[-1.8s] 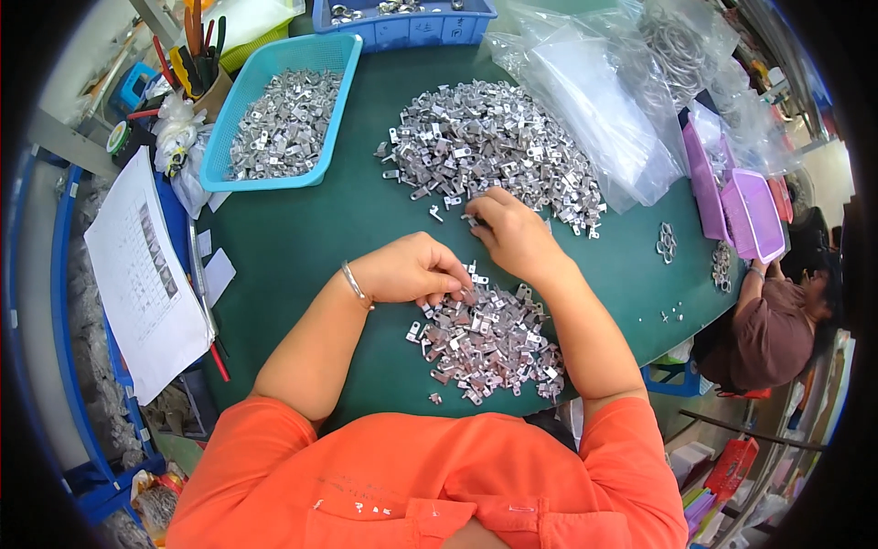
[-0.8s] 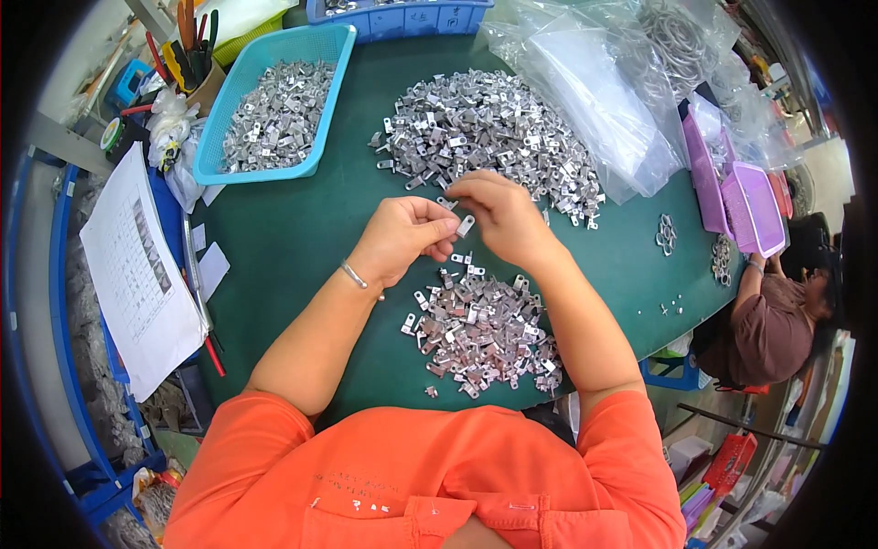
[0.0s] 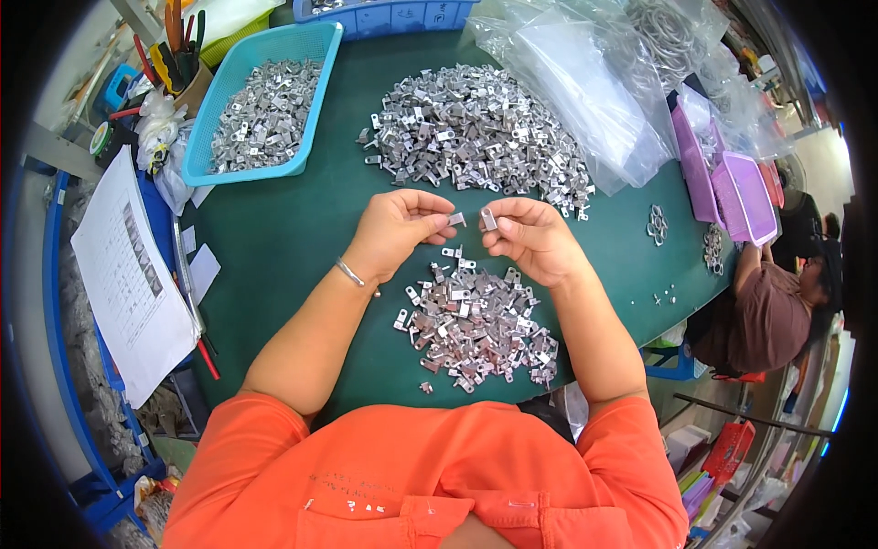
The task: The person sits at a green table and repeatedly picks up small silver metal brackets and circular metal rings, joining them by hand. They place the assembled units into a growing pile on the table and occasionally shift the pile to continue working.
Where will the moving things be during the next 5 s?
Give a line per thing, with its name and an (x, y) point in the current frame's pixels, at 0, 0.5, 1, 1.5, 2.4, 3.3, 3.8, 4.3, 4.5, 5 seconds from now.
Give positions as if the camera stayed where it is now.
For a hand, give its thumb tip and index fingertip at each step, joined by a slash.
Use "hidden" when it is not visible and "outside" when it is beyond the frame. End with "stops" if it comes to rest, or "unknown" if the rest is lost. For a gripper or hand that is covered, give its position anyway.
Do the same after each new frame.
silver metal bracket: hidden hidden hidden (478, 235) (485, 236) (475, 218) hidden hidden hidden hidden
silver metal bracket: hidden hidden hidden hidden (520, 234) (496, 220) (485, 232) hidden hidden hidden
silver metal bracket: hidden hidden hidden hidden hidden hidden (461, 200) (448, 214) (458, 235) hidden
left hand: (446, 216)/(448, 208) (458, 252)/(466, 235) (454, 241)/(464, 232) (471, 274)/(477, 270) (475, 233)/(479, 224) (466, 206)/(471, 208) (448, 216)/(455, 201) (450, 222)/(442, 207) (458, 245)/(456, 224) (458, 295)/(464, 281)
right hand: (501, 220)/(485, 209) (525, 236)/(528, 225) (480, 228)/(469, 206) (525, 220)/(514, 202) (525, 229)/(518, 218) (505, 226)/(501, 220) (492, 244)/(485, 234) (508, 269)/(498, 259) (500, 299)/(488, 285) (499, 288)/(496, 277)

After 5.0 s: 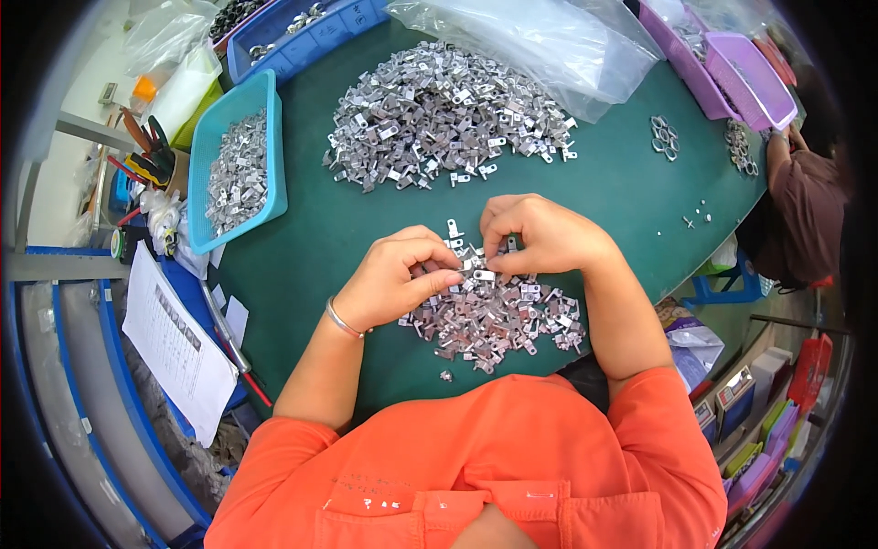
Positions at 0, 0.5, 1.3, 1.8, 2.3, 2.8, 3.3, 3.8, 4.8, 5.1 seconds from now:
small pile of metal brackets: (488, 310) (488, 310) (487, 299) (486, 287) (473, 272) (459, 253) (615, 295) (616, 313) hidden hidden
loose bunch of metal brackets: hidden hidden hidden hidden hidden (483, 348) (483, 348) (483, 348) (542, 289) (544, 278)
silver metal bracket: (483, 273) (489, 244) hidden hidden hidden hidden hidden hidden hidden hidden
left hand: (453, 277)/(456, 262) (478, 256)/(473, 236) (222, 195)/(215, 190) (491, 288)/(471, 224) (430, 235)/(461, 215) (418, 223)/(438, 197) (607, 253)/(617, 234) (610, 288)/(608, 288) (584, 305)/(568, 285) (589, 362)/(585, 361)
right hand: (496, 259)/(490, 249) (495, 224)/(488, 224) (546, 363)/(566, 259) (498, 332)/(505, 240) (469, 297)/(484, 216) (451, 241)/(452, 207) (632, 269)/(627, 244) (629, 294)/(620, 287) (553, 312)/(547, 266) (548, 311)/(546, 279)

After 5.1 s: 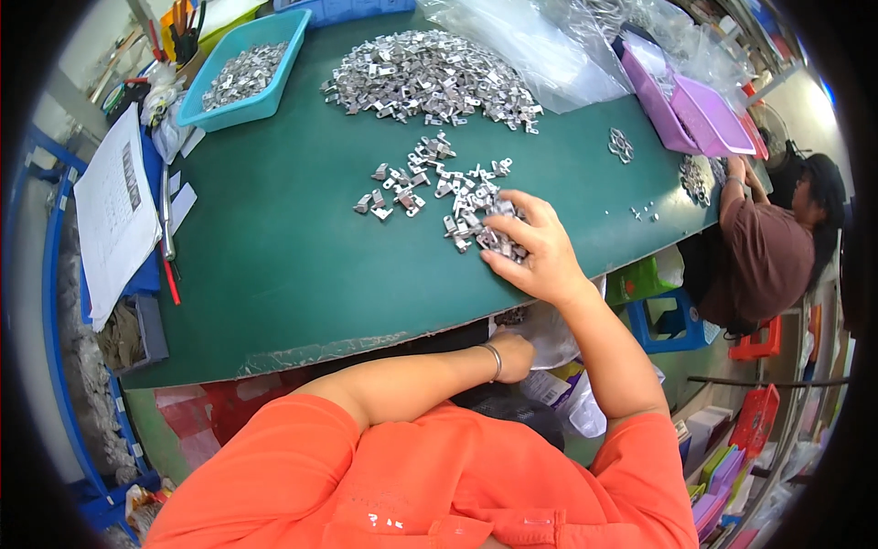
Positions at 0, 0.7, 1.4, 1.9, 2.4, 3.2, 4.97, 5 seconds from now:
large pile of metal brackets: (429, 78) (429, 78) (429, 78) (429, 78) (429, 78) (429, 78) (434, 101) (436, 105)
loose bunch of metal brackets: (491, 222) (455, 196) (483, 230) (556, 283) hidden hidden hidden hidden
left hand: (522, 362)/(517, 363) (528, 363)/(518, 368) (533, 361)/(527, 366) (529, 363)/(524, 367) (527, 363)/(522, 365) (533, 362)/(533, 362) (403, 54)/(403, 56) (404, 58)/(404, 59)
right hand: (491, 261)/(493, 223) (516, 247)/(540, 194) (480, 247)/(462, 225) (553, 310)/(548, 288) (520, 281)/(550, 226) (526, 294)/(529, 288) (487, 78)/(487, 69) (482, 83)/(483, 72)

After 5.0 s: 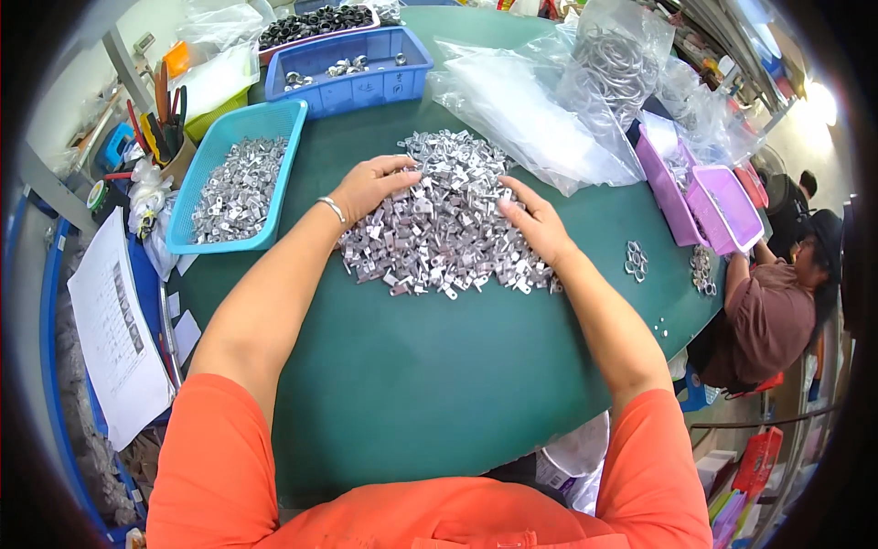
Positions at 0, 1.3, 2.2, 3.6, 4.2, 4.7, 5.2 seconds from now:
large pile of metal brackets: (449, 222) (395, 341) (394, 327) (406, 347) stops
silver metal bracket: hidden (525, 410) (525, 410) (525, 402) (583, 427) (546, 446) hidden
silver metal bracket: hidden hidden hidden (470, 420) (490, 444) hidden hidden
left hand: (416, 174)/(414, 168) (389, 148)/(389, 143) (424, 170)/(446, 194) (456, 428)/(469, 416) (479, 441)/(482, 431) (463, 455)/(470, 444) (463, 441)/(466, 439)
right hand: (500, 203)/(499, 181) (498, 175)/(498, 153) (446, 239)/(428, 228) (531, 405)/(528, 403) (591, 423)/(588, 420) (550, 449)/(553, 437) (512, 413)/(515, 404)

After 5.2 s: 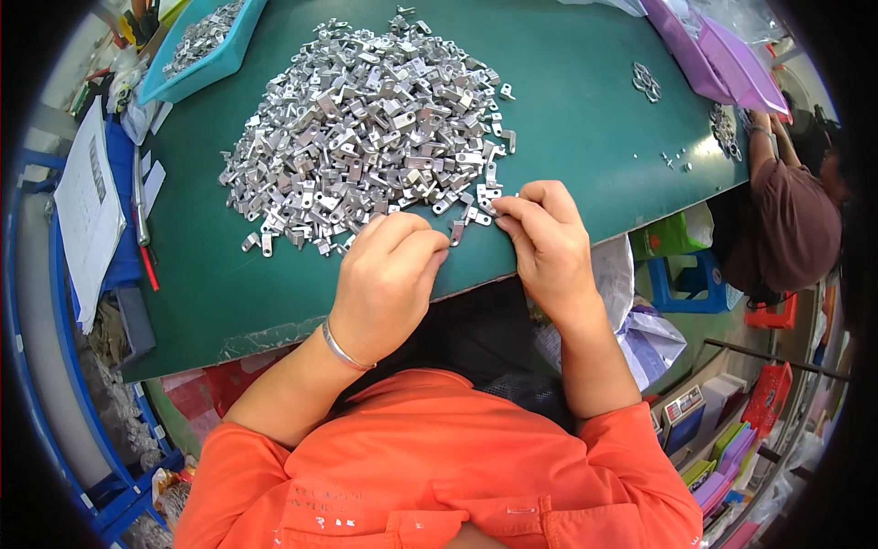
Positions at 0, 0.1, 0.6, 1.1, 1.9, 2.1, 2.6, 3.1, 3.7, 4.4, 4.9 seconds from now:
silver metal bracket: (456, 233) (457, 233) (490, 246) hidden hidden hidden hidden hidden hidden hidden hidden
silver metal bracket: (490, 205) (511, 207) (516, 239) (592, 266) hidden hidden hidden hidden hidden hidden hidden
silver metal bracket: hidden hidden hidden (509, 206) (513, 247) (516, 246) (551, 250) hidden hidden hidden hidden
handful of metal brackets: hidden hidden hidden hidden hidden hidden hidden (508, 228) (479, 194) (502, 253) (525, 193)
left hand: (439, 251)/(441, 241) (438, 244)/(443, 234) (465, 242)/(473, 231) (453, 246)/(458, 228) (449, 237)/(461, 232) (448, 237)/(461, 233) (456, 257)/(463, 238) (453, 232)/(463, 223) (455, 212)/(461, 200) (478, 240)/(476, 227) (326, 144)/(323, 137)
right hand: (506, 221)/(507, 204) (519, 220)/(523, 206) (536, 231)/(520, 215) (605, 269)/(611, 256) (523, 245)/(504, 224) (529, 248)/(511, 221) (530, 234)/(532, 231) (516, 226)/(512, 229) (491, 203)/(492, 186) (509, 207)/(485, 218) (525, 170)/(519, 179)

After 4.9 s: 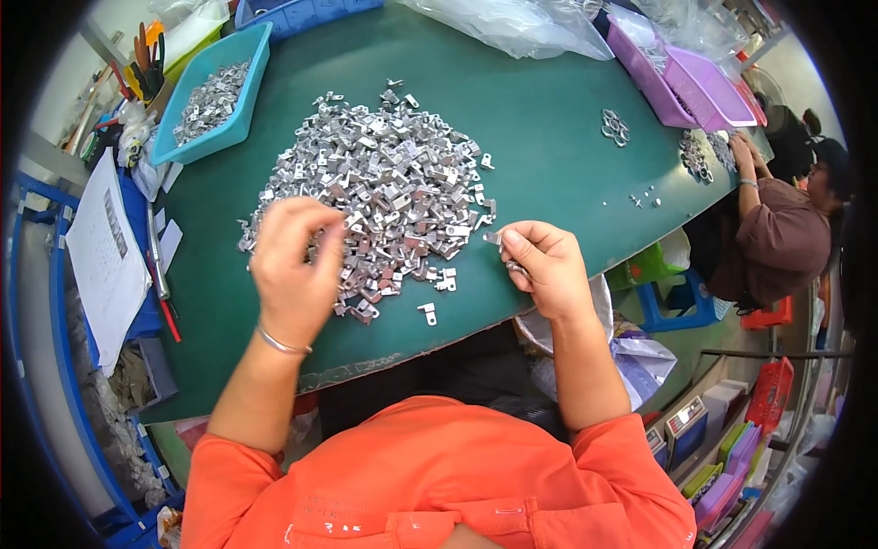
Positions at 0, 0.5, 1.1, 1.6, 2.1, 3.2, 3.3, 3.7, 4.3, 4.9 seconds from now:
handful of metal brackets: (505, 251) (504, 260) (513, 236) (509, 253) hidden (541, 219) (532, 214) (507, 203) (498, 203) (492, 230)
left hand: (336, 222)/(333, 218) (312, 211)/(308, 203) (308, 211)/(303, 203) (307, 210)/(303, 204) (306, 210)/(303, 204) (308, 211)/(304, 204) (308, 210)/(305, 204) (309, 213)/(305, 206) (310, 212)/(306, 205) (332, 234)/(328, 220)
right hand: (504, 232)/(499, 240) (496, 234)/(493, 228) (522, 220)/(514, 219) (507, 258)/(515, 249) (577, 265)/(579, 260) (539, 193)/(531, 197) (505, 186)/(505, 190) (509, 198)/(496, 188) (464, 197)/(472, 193) (460, 231)/(479, 216)

